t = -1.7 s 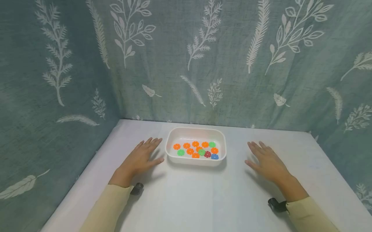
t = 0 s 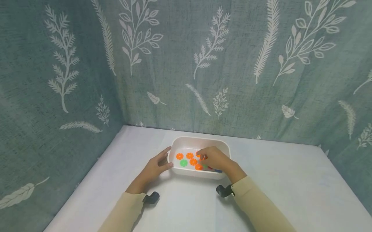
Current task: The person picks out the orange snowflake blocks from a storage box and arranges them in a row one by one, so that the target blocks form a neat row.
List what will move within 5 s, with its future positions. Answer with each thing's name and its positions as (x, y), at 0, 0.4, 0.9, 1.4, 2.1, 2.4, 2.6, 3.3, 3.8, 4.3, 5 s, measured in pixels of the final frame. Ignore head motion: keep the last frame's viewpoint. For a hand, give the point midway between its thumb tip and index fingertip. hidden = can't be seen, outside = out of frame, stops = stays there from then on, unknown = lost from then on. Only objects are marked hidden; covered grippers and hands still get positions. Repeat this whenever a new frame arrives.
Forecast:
orange snowflake block: (199, 167) (198, 167) (200, 165) (207, 156) (214, 151) (214, 151) (221, 147) (238, 152) (239, 156) stops
right hand: (193, 159) (194, 167) (195, 164) (202, 154) (208, 150) (209, 149) (215, 146) (232, 150) (233, 154) stops

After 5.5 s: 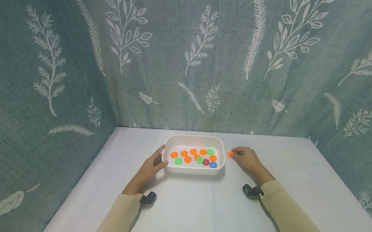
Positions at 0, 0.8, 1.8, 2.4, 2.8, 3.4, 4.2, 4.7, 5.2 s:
right hand: (226, 153) (228, 148) (208, 137) (192, 138) (180, 142) (170, 144) (170, 153) stops

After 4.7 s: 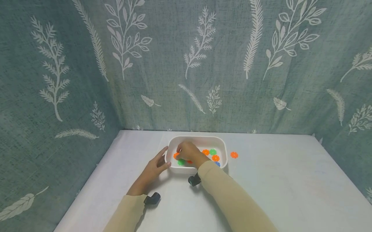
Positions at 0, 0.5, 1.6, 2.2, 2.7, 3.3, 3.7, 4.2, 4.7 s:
orange snowflake block: (177, 155) (176, 155) (176, 152) (183, 149) (190, 147) (201, 144) (213, 145) (224, 147) (233, 150)
right hand: (172, 155) (172, 156) (172, 152) (178, 148) (186, 147) (197, 144) (208, 144) (219, 146) (228, 149)

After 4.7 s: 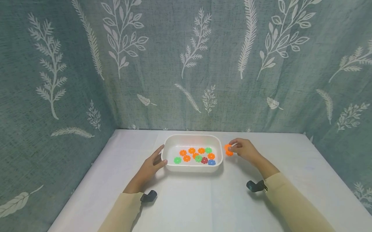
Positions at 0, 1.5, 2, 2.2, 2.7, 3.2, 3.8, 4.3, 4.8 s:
orange snowflake block: (228, 148) (238, 153) stops
right hand: (223, 147) (234, 152) (233, 152) (233, 152) (233, 152) (230, 143) (208, 142) (196, 144) (186, 148)

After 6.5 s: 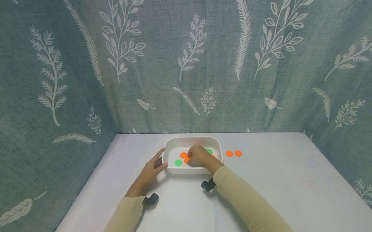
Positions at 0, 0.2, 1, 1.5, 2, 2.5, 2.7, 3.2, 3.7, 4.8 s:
orange snowflake block: (187, 160) (187, 160) (190, 154) (196, 147) (206, 144) (220, 145) (227, 146) (239, 148) (244, 150) (248, 153)
right hand: (184, 160) (184, 160) (185, 155) (192, 147) (201, 144) (215, 145) (222, 145) (234, 147) (241, 150) (243, 153)

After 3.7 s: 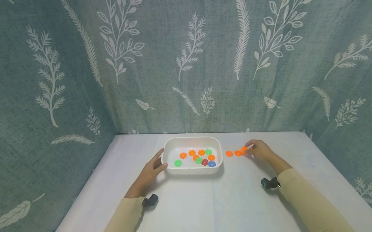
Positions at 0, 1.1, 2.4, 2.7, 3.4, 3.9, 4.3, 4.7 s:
right hand: (240, 150) (243, 152) (203, 143) (195, 146) (181, 152) (178, 154) (178, 156) (180, 159)

